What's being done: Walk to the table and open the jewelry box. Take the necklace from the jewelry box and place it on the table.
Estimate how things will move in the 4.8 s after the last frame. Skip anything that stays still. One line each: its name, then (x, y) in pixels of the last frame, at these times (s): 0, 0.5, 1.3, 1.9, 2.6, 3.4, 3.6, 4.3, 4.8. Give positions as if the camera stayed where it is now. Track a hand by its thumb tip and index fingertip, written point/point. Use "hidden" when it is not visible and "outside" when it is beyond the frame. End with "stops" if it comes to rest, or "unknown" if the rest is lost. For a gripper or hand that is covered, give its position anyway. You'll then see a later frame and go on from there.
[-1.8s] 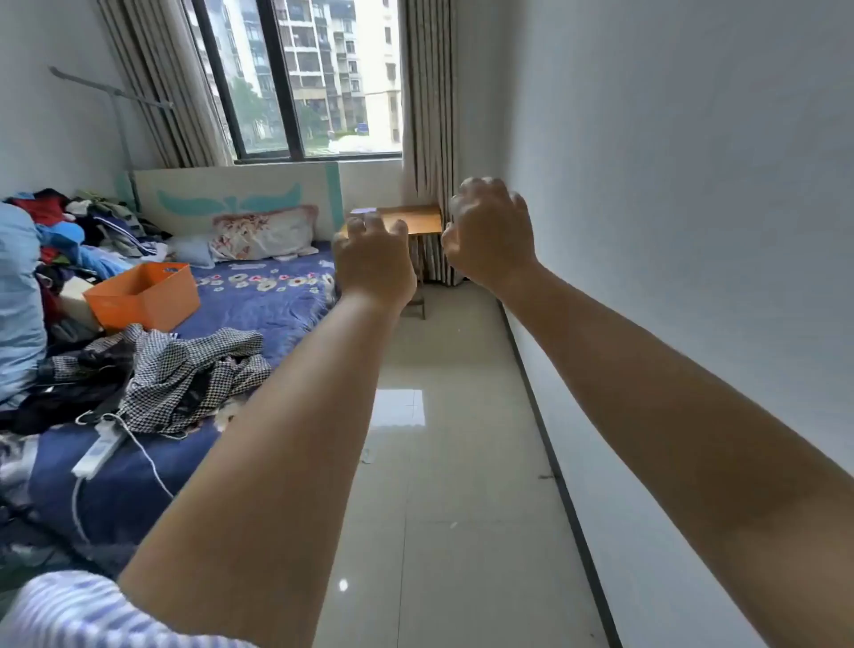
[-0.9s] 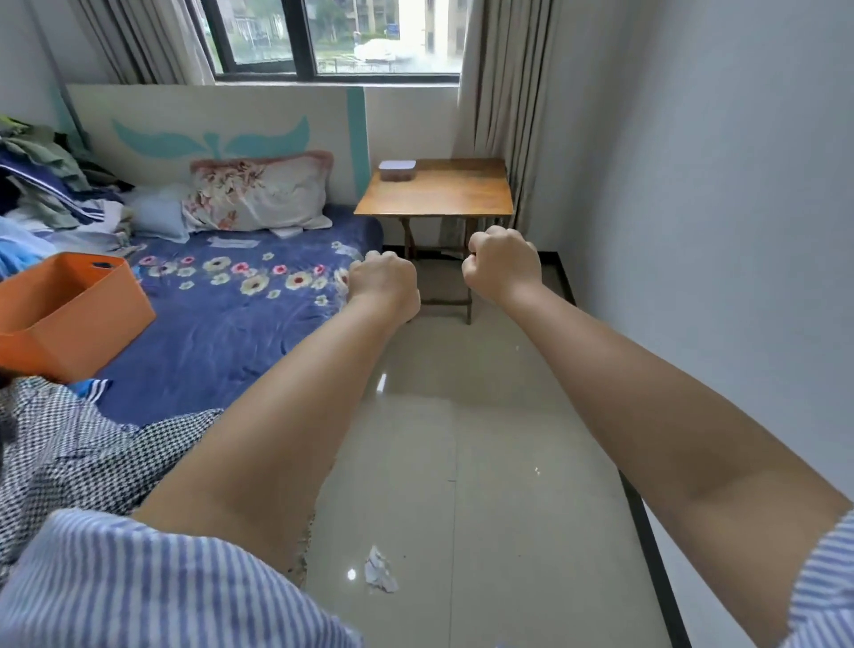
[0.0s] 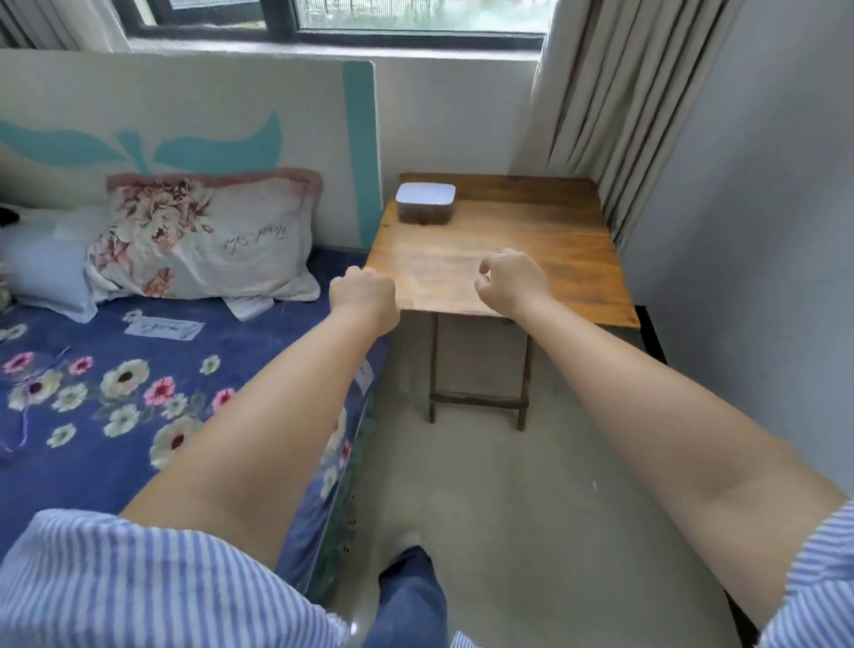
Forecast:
clear jewelry box with white lid: (426, 203) (426, 203) (425, 196) (422, 236) (416, 242) (421, 259) stops
silver necklace with white oval pendant: hidden hidden hidden hidden (389, 249) hidden hidden (415, 216) (518, 167)
rose-gold necklace with flower pendant: hidden hidden hidden hidden (412, 283) (412, 283) (408, 287) (445, 221) (561, 161)
left hand: (383, 295)/(376, 291) (380, 198)/(375, 204) (404, 198)/(403, 200) (398, 241)/(398, 241) (383, 208)/(385, 219) (384, 273)/(387, 281) (385, 276)/(388, 283) (420, 230)/(418, 227) (516, 173)/(523, 171)
right hand: (484, 274)/(483, 276) (464, 186)/(463, 196) (442, 203)/(448, 203) (442, 245)/(442, 240) (453, 221)/(457, 219) (418, 277)/(416, 282) (414, 284)/(413, 288) (461, 233)/(452, 220) (571, 155)/(565, 146)

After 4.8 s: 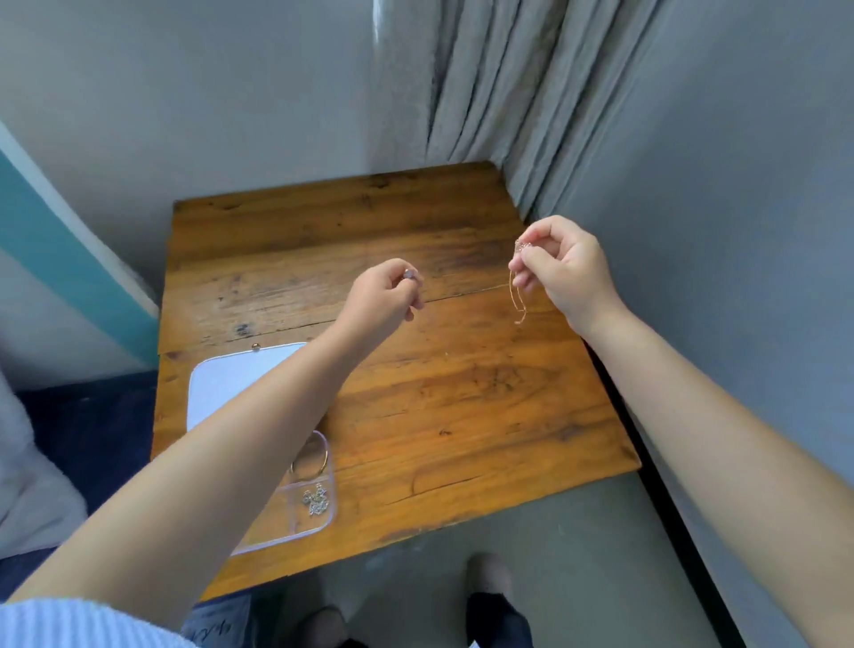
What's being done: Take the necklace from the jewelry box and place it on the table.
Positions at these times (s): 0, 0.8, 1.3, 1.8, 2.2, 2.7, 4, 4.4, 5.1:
silver necklace with white oval pendant: (410, 275) (499, 364) (497, 374) (502, 385) (499, 395) stops
rose-gold necklace with flower pendant: (516, 287) (537, 373) (536, 380) (536, 385) stops
silver necklace with pale blue round pendant: (218, 471) (218, 471) (218, 471) (218, 471) (218, 471) (218, 471) hidden hidden (193, 496)
left hand: (406, 278)/(424, 289) (522, 429)/(513, 431) (519, 437)/(525, 426) (514, 453)/(507, 450) (528, 464)/(506, 467) (253, 516)/(251, 511) (216, 448)/(225, 447) (194, 482)/(209, 485) (187, 485)/(181, 511)
right hand: (524, 246)/(517, 246) (573, 452)/(566, 444) (579, 463)/(570, 449) (572, 460)/(568, 449) (573, 461)/(568, 447) (366, 471)/(362, 462) (317, 482)/(316, 483) (312, 504)/(306, 507) (306, 503)/(303, 512)

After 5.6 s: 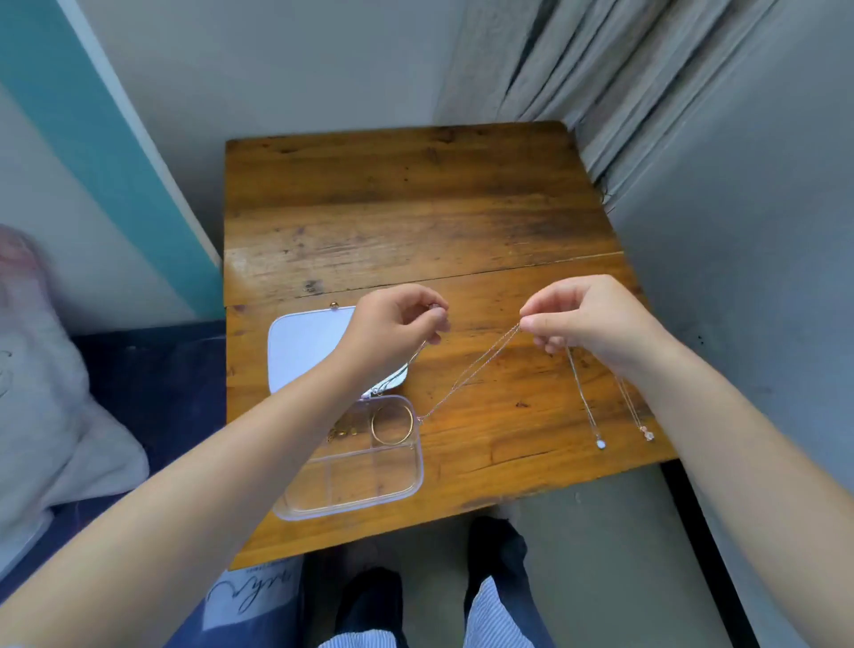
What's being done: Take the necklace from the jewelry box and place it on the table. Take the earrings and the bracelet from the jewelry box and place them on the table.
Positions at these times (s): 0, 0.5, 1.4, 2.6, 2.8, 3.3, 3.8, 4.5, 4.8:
silver necklace with pale blue round pendant: (400, 370) (557, 145) (530, 231) (530, 241) stops
thin silver necklace with crystal pendant: (474, 370) (530, 305) (583, 244) stops
gold necklace with red pendant: (343, 429) (343, 429) (343, 429) (343, 429) (343, 429) hidden hidden hidden (525, 209)
gold bangle bracelet: (391, 422) (391, 422) (391, 422) (391, 422) (391, 422) (388, 426) (404, 434) (575, 357) (616, 248)
left hand: (433, 313)/(447, 322) (569, 131)/(574, 134) (552, 279)/(551, 281) (365, 382)/(367, 372) (272, 442)/(271, 422) (309, 438)/(321, 430) (317, 430)/(334, 424) (459, 291)/(474, 305) (512, 194)/(536, 202)
right hand: (519, 327)/(516, 326) (633, 119)/(644, 108) (598, 297)/(596, 298) (502, 339)/(495, 333) (408, 402)/(402, 396) (405, 434)/(401, 439) (428, 462)/(416, 458) (593, 372)/(582, 367) (633, 256)/(620, 256)

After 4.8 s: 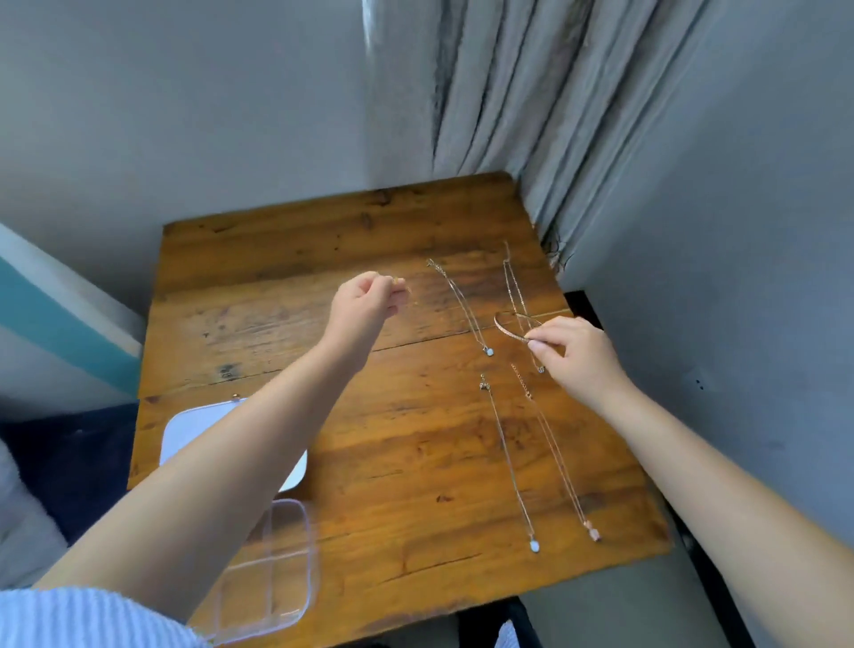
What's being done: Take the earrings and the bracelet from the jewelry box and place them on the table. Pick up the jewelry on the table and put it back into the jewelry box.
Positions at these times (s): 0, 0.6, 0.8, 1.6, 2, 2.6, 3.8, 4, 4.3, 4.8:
silver necklace with white oval pendant: (507, 461) (507, 461) (507, 461) (507, 461) (507, 461) (507, 461) (390, 579) (267, 592) (125, 638) (120, 556)
rose-gold necklace with flower pendant: (554, 452) (554, 452) (554, 452) (554, 452) (554, 452) (554, 452) (489, 521) (403, 595) (253, 570) (187, 550)
gold necklace with red pendant: (406, 294) (389, 158) (397, 211) (403, 258) stops
gold bangle bracelet: (518, 326) (484, 216) (468, 225) (465, 242) stops
left hand: (385, 281)/(401, 292) (390, 157)/(400, 174) (407, 221)/(403, 235) (433, 359)/(420, 333) (482, 480)/(456, 445) (545, 567)/(502, 553) (346, 568)/(369, 596) (250, 578)/(251, 606) (79, 583)/(53, 622) (91, 514)/(74, 536)
right hand: (533, 336)/(524, 335) (491, 220)/(485, 221) (477, 230)/(471, 230) (524, 344)/(518, 326) (588, 476)/(585, 437) (588, 553)/(595, 516) (502, 518)/(498, 546) (421, 520)/(407, 548) (250, 550)/(212, 587) (182, 493)/(148, 516)

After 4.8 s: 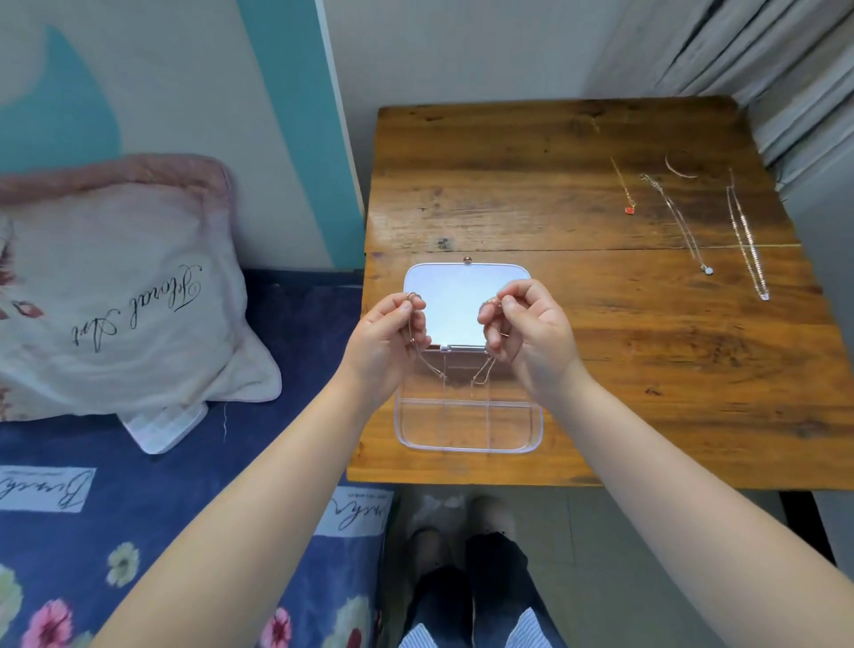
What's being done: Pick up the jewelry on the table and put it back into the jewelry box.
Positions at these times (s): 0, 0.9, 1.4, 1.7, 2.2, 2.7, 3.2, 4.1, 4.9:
silver necklace with white oval pendant: (420, 350) (418, 380) stops
rose-gold necklace with flower pendant: (488, 354) (463, 382) stops
silver necklace with pale blue round pendant: (681, 224) (681, 224) (681, 224) (681, 224) (681, 224) (677, 214) (710, 211) (636, 325) (463, 323)
thin silver necklace with crystal pendant: (747, 239) (747, 239) (747, 239) (747, 239) (747, 239) (749, 227) (747, 228) (787, 345) (565, 346)
left hand: (411, 307)/(424, 310) (402, 381)/(408, 367) (437, 354)/(439, 348) (594, 263)/(587, 256) (684, 281)/(701, 256) (701, 265)/(688, 259) (707, 251)/(734, 248) (622, 276)/(646, 286) (461, 327)/(462, 336)
right hand: (500, 301)/(502, 300) (470, 378)/(463, 368) (585, 372)/(571, 358) (720, 264)/(707, 252) (757, 297)/(756, 281) (760, 293)/(767, 286) (789, 282)/(777, 284) (763, 263)/(805, 262) (565, 288)/(580, 293)

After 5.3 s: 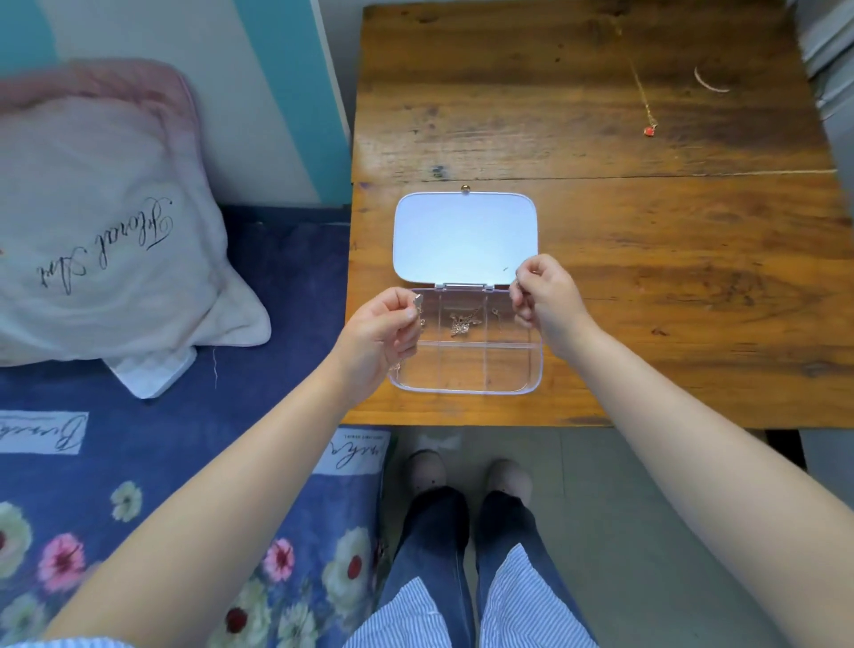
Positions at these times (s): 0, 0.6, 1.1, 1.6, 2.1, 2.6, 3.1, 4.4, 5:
silver necklace with pale blue round pendant: (415, 318) (402, 361) (400, 374) (400, 374) (400, 374) (400, 374) (400, 374) hidden hidden
thin silver necklace with crystal pendant: (515, 297) (499, 324) stops
gold necklace with red pendant: (636, 80) (636, 80) (636, 80) (636, 80) (643, 79) (638, 79) (682, 89) (452, 312) (465, 368)
left hand: (418, 314)/(414, 320) (395, 363)/(392, 354) (424, 307)/(423, 300) (625, 187)/(614, 175) (658, 134)/(631, 130) (633, 129)/(622, 134) (644, 136)/(676, 119) (445, 305)/(459, 316) (437, 355)/(439, 352)
right hand: (517, 276)/(522, 278) (522, 322)/(512, 325) (592, 316)/(572, 307) (796, 185)/(772, 181) (727, 146)/(723, 120) (724, 147)/(719, 124) (723, 146)/(720, 121) (534, 341)/(519, 321) (542, 247)/(531, 231)

